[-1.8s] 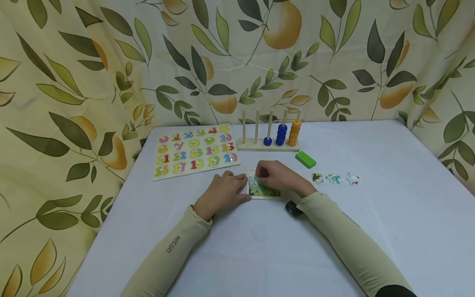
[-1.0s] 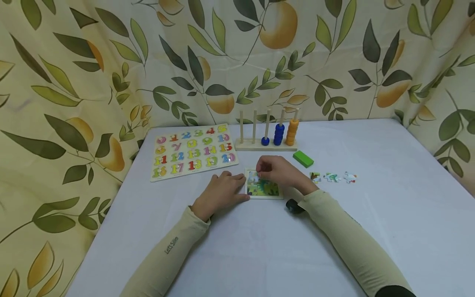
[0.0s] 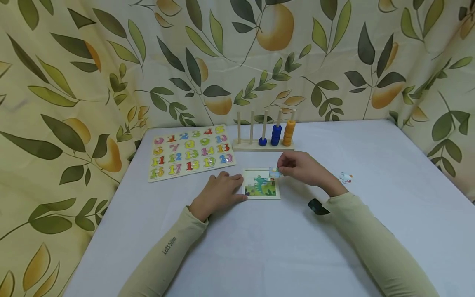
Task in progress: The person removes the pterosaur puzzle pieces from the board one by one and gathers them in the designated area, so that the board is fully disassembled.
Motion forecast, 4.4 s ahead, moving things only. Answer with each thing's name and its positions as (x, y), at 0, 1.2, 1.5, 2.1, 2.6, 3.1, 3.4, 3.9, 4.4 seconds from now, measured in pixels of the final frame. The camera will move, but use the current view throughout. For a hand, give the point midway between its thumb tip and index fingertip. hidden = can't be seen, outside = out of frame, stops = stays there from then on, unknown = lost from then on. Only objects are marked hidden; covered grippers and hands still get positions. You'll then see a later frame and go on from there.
pale blue and white puzzle piece: (274, 173) (307, 184) (312, 187) (315, 187) (314, 188) (315, 189) (315, 189) hidden hidden
right hand: (287, 169) (320, 180) (324, 183) (326, 183) (326, 181) (319, 178) (306, 176) (286, 175) (275, 175)

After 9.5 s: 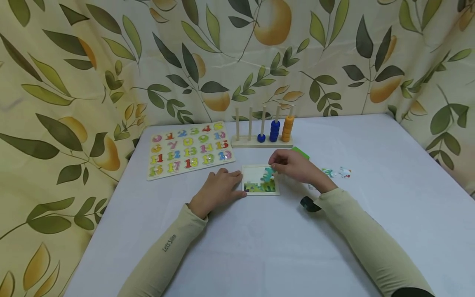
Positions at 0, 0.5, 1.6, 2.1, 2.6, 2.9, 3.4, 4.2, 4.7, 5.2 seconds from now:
teal pterosaur body puzzle piece: (268, 175) (282, 175) (319, 178) (334, 178) (330, 184) (329, 183) stops
right hand: (279, 165) (292, 167) (331, 170) (344, 170) (339, 175) (338, 174) (328, 167) (284, 168) (273, 174) (273, 179)

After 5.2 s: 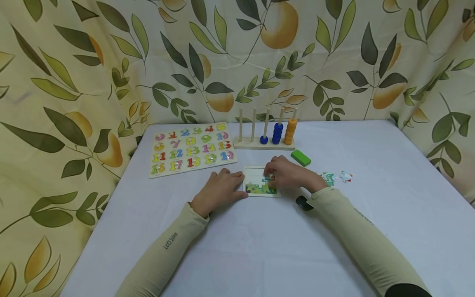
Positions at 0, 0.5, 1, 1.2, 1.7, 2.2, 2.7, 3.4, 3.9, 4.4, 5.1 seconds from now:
blue puzzle piece with red spot: (268, 179) (267, 179) (268, 178) (268, 178) (269, 178) (269, 178) (269, 176) (287, 176) (310, 177) (328, 181) (348, 184)
right hand: (275, 181) (275, 180) (276, 174) (278, 175) (279, 175) (279, 174) (279, 171) (298, 171) (320, 173) (340, 178) (361, 182)

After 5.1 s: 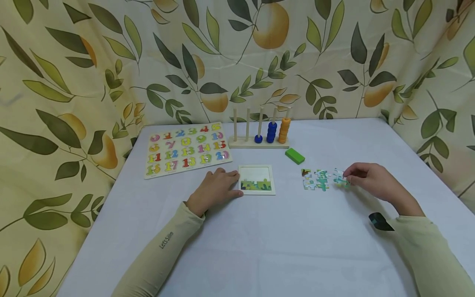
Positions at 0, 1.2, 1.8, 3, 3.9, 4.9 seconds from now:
right hand: (353, 178) (342, 175) (309, 174) (265, 176) (256, 183) (256, 183)

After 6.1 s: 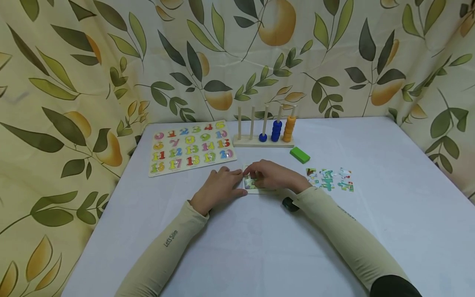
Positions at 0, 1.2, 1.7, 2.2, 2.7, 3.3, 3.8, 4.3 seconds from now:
green corner puzzle piece with dark patch: (249, 181) (253, 174) (268, 176) (289, 182) (310, 189) (321, 197) stops
right hand: (258, 180) (266, 171) (280, 171) (300, 177) (321, 183) (328, 189) stops

